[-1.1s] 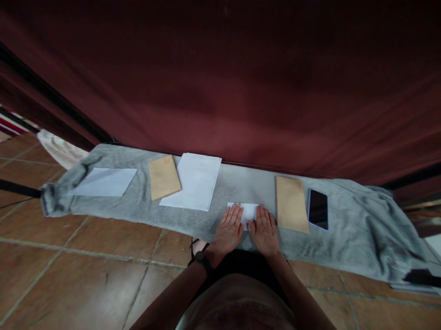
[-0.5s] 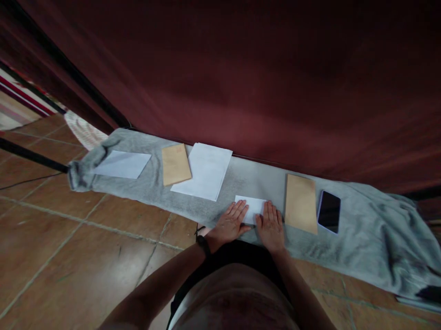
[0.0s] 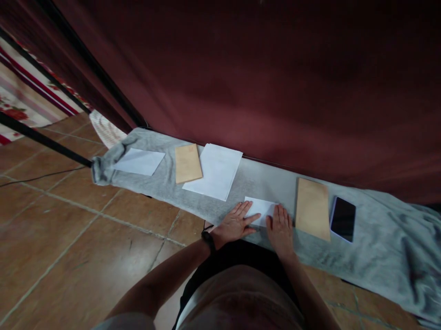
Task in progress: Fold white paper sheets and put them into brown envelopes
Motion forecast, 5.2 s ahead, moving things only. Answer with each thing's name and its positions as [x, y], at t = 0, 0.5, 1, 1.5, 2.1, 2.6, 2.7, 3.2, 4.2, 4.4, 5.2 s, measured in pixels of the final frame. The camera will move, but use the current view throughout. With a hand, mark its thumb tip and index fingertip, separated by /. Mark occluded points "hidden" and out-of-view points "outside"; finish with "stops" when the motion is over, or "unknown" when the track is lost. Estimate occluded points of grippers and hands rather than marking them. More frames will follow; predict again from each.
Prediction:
folded white paper sheet: [260, 213] [258, 212] [258, 214] [258, 214] [261, 213] [269, 213] [269, 214] [283, 217] [295, 211] stops
brown envelope: [188, 163] [188, 163] [188, 163] [188, 163] [186, 161] [183, 175] [200, 183] [231, 196] [238, 201] [238, 203] [238, 206]
left hand: [255, 233]/[259, 215] [253, 234]/[253, 212] [246, 231]/[245, 209] [202, 189]/[198, 179] [182, 177]/[176, 178] [194, 187]/[190, 189] [215, 197]/[212, 198] [251, 217]/[247, 217] [262, 230]/[261, 223] [251, 229]/[259, 198] [252, 227]/[259, 198]
right hand: [268, 219]/[274, 206] [258, 220]/[261, 206] [260, 221]/[269, 207] [262, 222]/[272, 208] [262, 221]/[271, 208] [263, 221]/[271, 207] [263, 220]/[271, 207] [265, 214]/[262, 206] [262, 213]/[257, 210] [264, 216]/[258, 210] [268, 217]/[264, 214]

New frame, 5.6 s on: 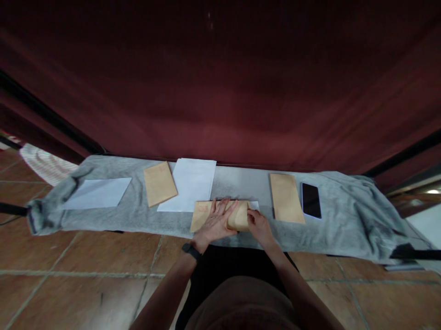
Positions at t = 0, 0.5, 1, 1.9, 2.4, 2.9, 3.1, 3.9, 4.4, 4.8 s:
folded white paper sheet: [254, 205] [254, 205] [254, 205] [254, 205] [254, 205] [254, 205] [254, 205] [254, 205] [246, 216] [254, 212]
brown envelope: [220, 215] [221, 216] [224, 217] [235, 225] [238, 227] [238, 228] [239, 231] [223, 220] [199, 218] [199, 219]
left hand: [237, 233]/[237, 202] [237, 235]/[239, 203] [234, 239]/[239, 206] [236, 244]/[244, 216] [231, 242]/[240, 215] [230, 242]/[239, 215] [230, 243]/[240, 216] [226, 237]/[228, 206] [203, 230]/[200, 205] [203, 232]/[200, 206]

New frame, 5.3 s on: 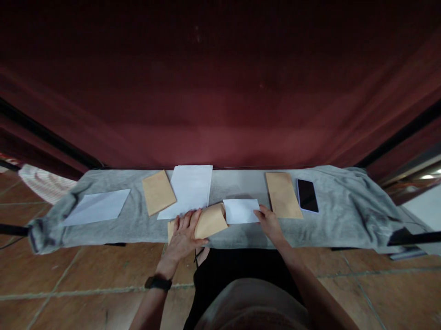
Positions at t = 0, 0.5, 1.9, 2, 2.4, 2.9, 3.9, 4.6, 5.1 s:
brown envelope: [199, 224] [206, 225] [224, 222] [225, 221] [234, 207] [234, 206] [239, 200] stops
left hand: [205, 237]/[200, 210] [212, 239]/[207, 210] [226, 239]/[227, 208] [226, 237]/[228, 208] [226, 221]/[215, 208] [245, 220]/[239, 220] [234, 217]/[238, 204] [251, 208]/[254, 199] [250, 191]/[248, 180]
right hand: [255, 212]/[254, 215] [248, 215]/[250, 224] [247, 221]/[244, 220] [248, 220]/[245, 222] [255, 213]/[251, 215] [254, 214]/[250, 214] [253, 222]/[247, 217] stops

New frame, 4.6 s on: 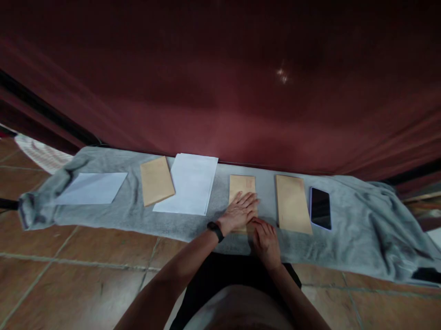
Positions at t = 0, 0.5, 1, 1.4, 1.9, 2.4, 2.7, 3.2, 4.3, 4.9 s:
left hand: [255, 213]/[259, 203] [256, 194]/[255, 180] [255, 202]/[256, 188] [254, 214]/[258, 201] [254, 232]/[259, 217] [252, 255]/[257, 235] [253, 257]/[259, 234] [253, 251]/[258, 235] [252, 248]/[256, 232] [251, 248]/[257, 233]
right hand: [256, 231]/[251, 225] [255, 231]/[249, 223] [255, 232]/[249, 224] [256, 232]/[250, 225] [258, 230]/[253, 224] [242, 212]/[237, 200] [239, 201]/[236, 189] [237, 191]/[236, 181] [244, 191]/[248, 182] [234, 187]/[232, 177]

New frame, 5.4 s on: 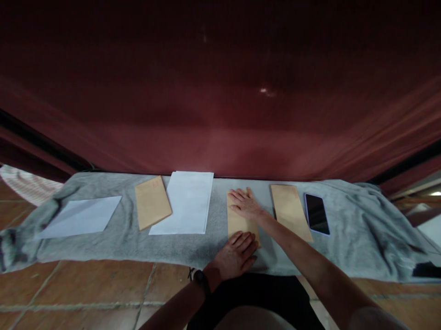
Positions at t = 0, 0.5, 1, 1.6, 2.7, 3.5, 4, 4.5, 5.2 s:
left hand: [255, 262]/[260, 246] [255, 262]/[260, 246] [255, 261]/[259, 247] [250, 256]/[254, 251] [250, 211]/[248, 197] [254, 227]/[257, 214] [253, 248]/[258, 233] [253, 254]/[255, 241] [249, 254]/[254, 243]
right hand: [232, 207]/[228, 196] [232, 214]/[227, 203] [235, 220]/[228, 211] [242, 233]/[233, 225] [256, 257]/[247, 248] [258, 257]/[248, 249] stops

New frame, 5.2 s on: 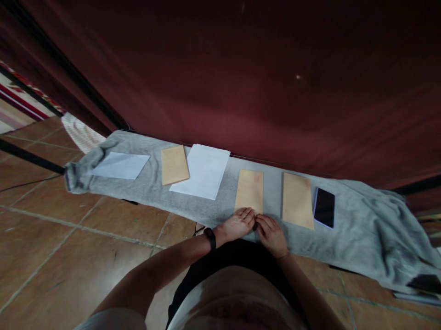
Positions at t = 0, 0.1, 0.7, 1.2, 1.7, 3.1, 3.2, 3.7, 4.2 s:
left hand: [250, 224]/[256, 218] [249, 224]/[256, 218] [246, 222]/[254, 217] [248, 226]/[251, 214] [258, 202]/[259, 189] [252, 211]/[258, 200] [249, 212]/[255, 201] [241, 211]/[241, 197] [240, 210]/[236, 191]
right hand: [259, 227]/[253, 220] [258, 225]/[253, 219] [259, 220]/[253, 215] [251, 229]/[250, 216] [250, 229]/[249, 215] [249, 228]/[249, 216] [249, 228]/[249, 216] [253, 229]/[256, 214] [252, 225]/[255, 213]

